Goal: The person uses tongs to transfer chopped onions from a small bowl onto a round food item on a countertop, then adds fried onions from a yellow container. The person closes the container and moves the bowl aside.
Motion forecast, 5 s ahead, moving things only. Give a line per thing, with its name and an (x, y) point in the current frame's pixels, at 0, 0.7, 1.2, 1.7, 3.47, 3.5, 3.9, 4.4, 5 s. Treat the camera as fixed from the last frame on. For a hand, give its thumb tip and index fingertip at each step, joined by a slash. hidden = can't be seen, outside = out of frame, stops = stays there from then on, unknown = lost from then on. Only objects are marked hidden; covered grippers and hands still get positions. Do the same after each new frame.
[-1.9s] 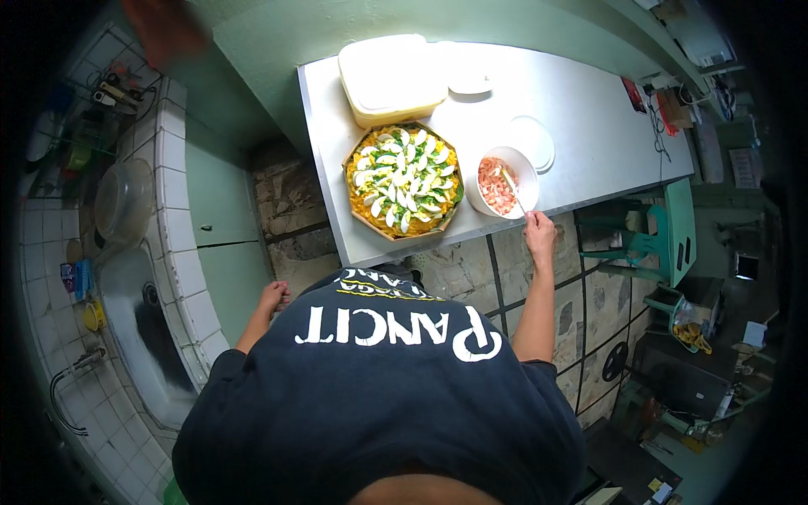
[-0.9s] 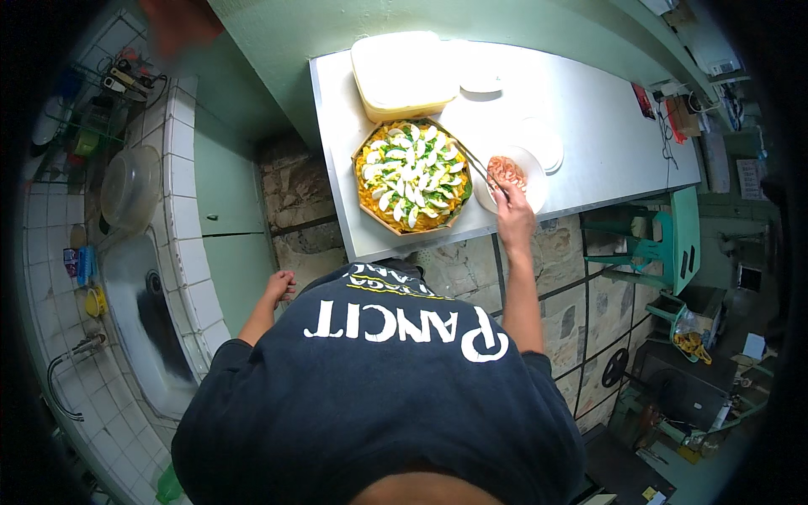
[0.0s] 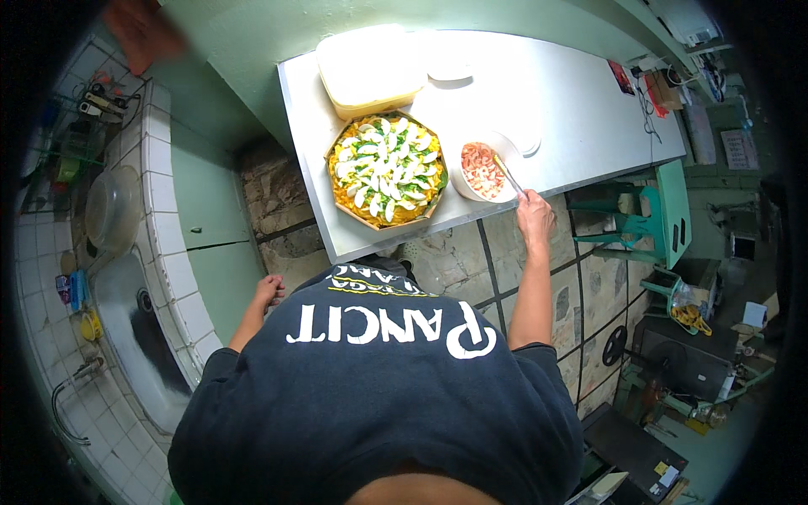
metal tongs: (510, 178) (476, 161) (396, 140) (395, 132) (393, 123) (395, 124) (383, 171) (512, 170) (490, 185)
left hand: (279, 277)/(282, 276) (280, 284)/(282, 284) (284, 300)/(286, 298) (283, 298)/(285, 297) (284, 295)/(286, 294) (284, 295)/(286, 294) (281, 289)/(283, 288) (281, 289)/(284, 288) (281, 275)/(285, 273)
right hand: (521, 193)/(526, 192) (493, 186)/(494, 180) (416, 151)/(422, 146) (415, 137)/(421, 140) (419, 130)/(425, 130) (422, 132)/(430, 131) (410, 179)/(412, 176) (530, 184)/(531, 183) (507, 197)/(510, 201)

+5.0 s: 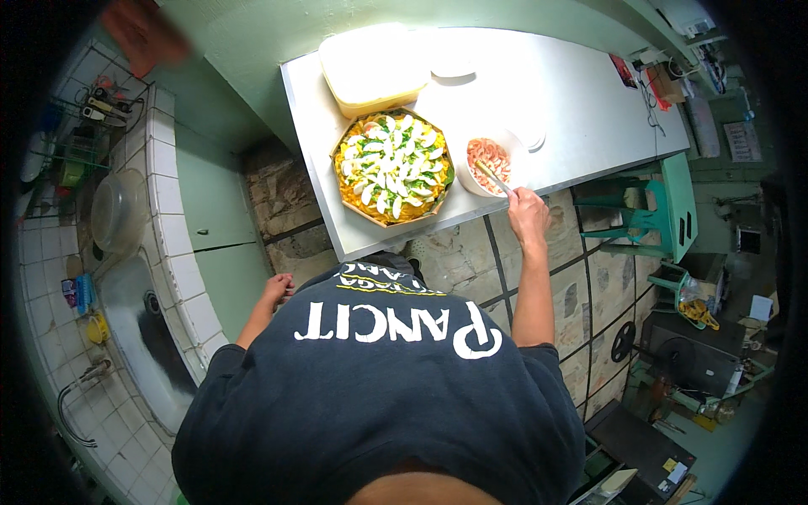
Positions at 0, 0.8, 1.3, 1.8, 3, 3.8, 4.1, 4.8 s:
metal tongs: (496, 181) (477, 179) (503, 176) (412, 198) (502, 178) (524, 183) (512, 178) (517, 175)
right hand: (513, 192)/(516, 196) (498, 196)/(500, 195) (516, 192)/(520, 193) (441, 218)/(443, 207) (520, 191)/(521, 193) (541, 198)/(543, 200) (530, 190)/(534, 194) (534, 189)/(539, 193)

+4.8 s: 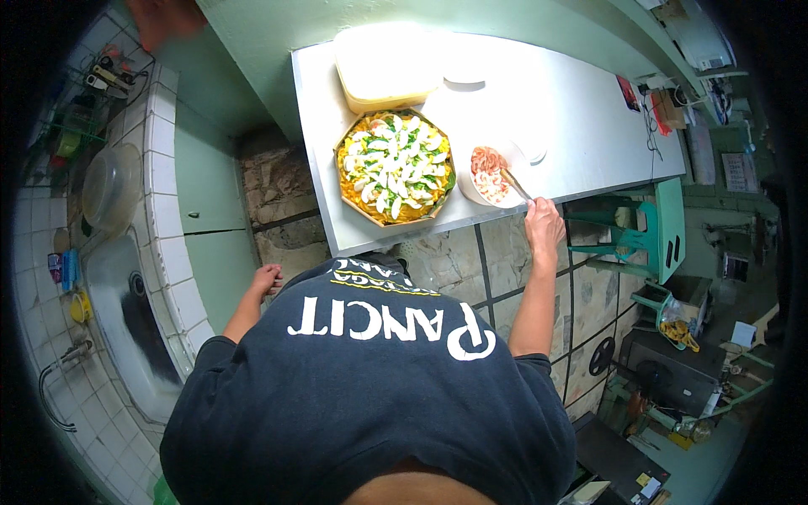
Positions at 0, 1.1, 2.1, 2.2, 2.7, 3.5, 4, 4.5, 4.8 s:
metal tongs: (516, 187) (521, 172) (410, 167) (411, 167) (511, 181) (498, 177) (459, 192) (460, 181) (515, 193)
right hand: (532, 202)/(536, 206) (540, 191)/(540, 192) (438, 181)/(440, 174) (440, 182)/(442, 174) (527, 197)/(528, 199) (510, 194)/(516, 197) (479, 203)/(475, 201) (481, 197)/(479, 196) (535, 207)/(537, 209)

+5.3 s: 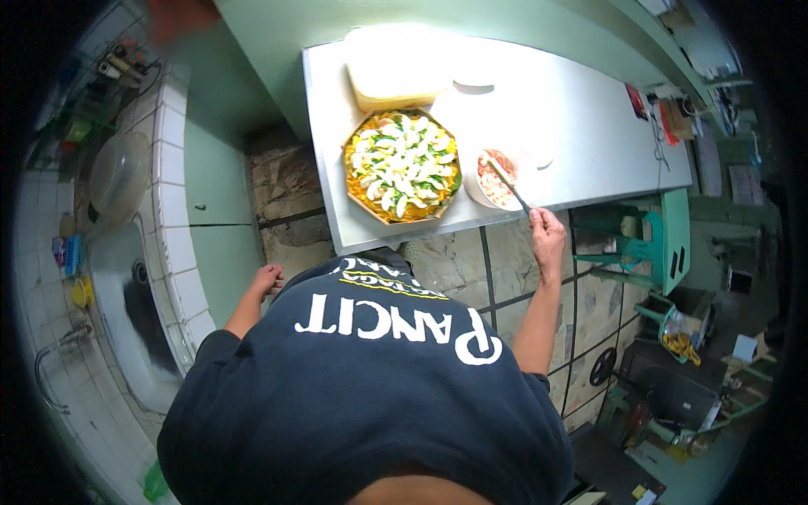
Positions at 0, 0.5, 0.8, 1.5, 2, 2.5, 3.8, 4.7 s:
metal tongs: (511, 187) (455, 171) (530, 189) (460, 192) (488, 179) (524, 184) (533, 191) (421, 182)
right hand: (532, 211)/(530, 210) (485, 193)/(484, 194) (549, 205)/(549, 208) (485, 216)/(488, 207) (512, 207)/(513, 202) (536, 197)/(539, 201) (545, 206)/(549, 210) (447, 208)/(449, 198)

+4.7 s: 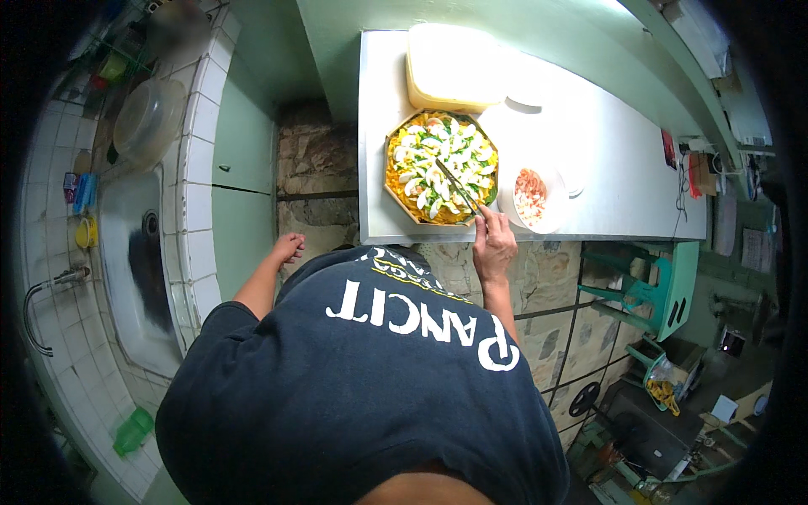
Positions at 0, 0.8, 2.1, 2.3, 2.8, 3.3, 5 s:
metal tongs: (460, 188) (442, 171) (437, 142) (436, 139) (437, 156) (574, 187) (549, 217)
left hand: (303, 238)/(304, 239) (298, 251)/(299, 253) (294, 254)/(295, 256) (295, 254)/(295, 256) (297, 248)/(298, 249) (298, 246)/(299, 247) (314, 250)/(315, 250)
right hand: (480, 219)/(484, 209) (463, 195)/(466, 188) (460, 158)/(464, 157) (463, 160)/(465, 153) (461, 174)/(464, 167) (578, 216)/(575, 210) (568, 236)/(567, 235)

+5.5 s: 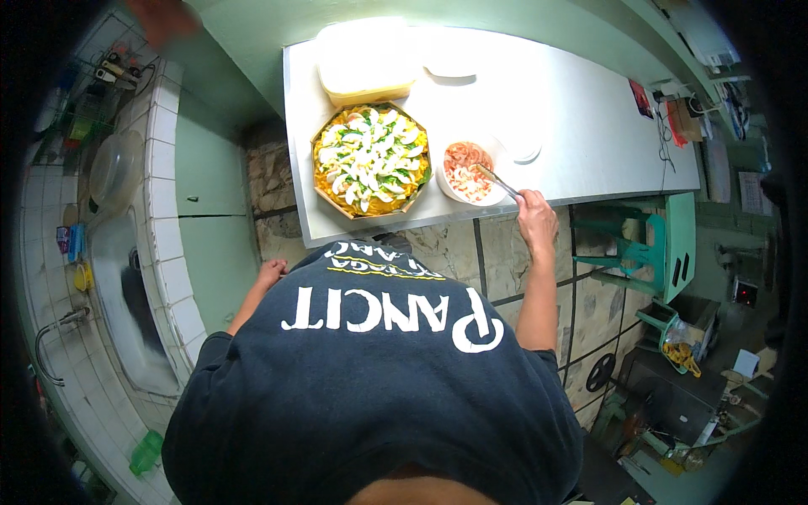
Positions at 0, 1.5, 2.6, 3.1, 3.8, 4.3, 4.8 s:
metal tongs: (500, 182) (425, 158) (502, 135) (491, 164) (410, 128) (532, 108) (523, 130)
left hand: (284, 260)/(287, 259) (288, 267)/(290, 266) (291, 276)/(293, 279) (287, 260)/(290, 258) (289, 274)/(291, 272) (285, 283)/(287, 282) (294, 311)/(297, 312)
right hand: (520, 197)/(522, 195) (456, 175)/(456, 171) (523, 156)/(524, 155) (508, 184)/(511, 182) (439, 140)/(440, 140) (524, 132)/(526, 138) (526, 154)/(533, 148)

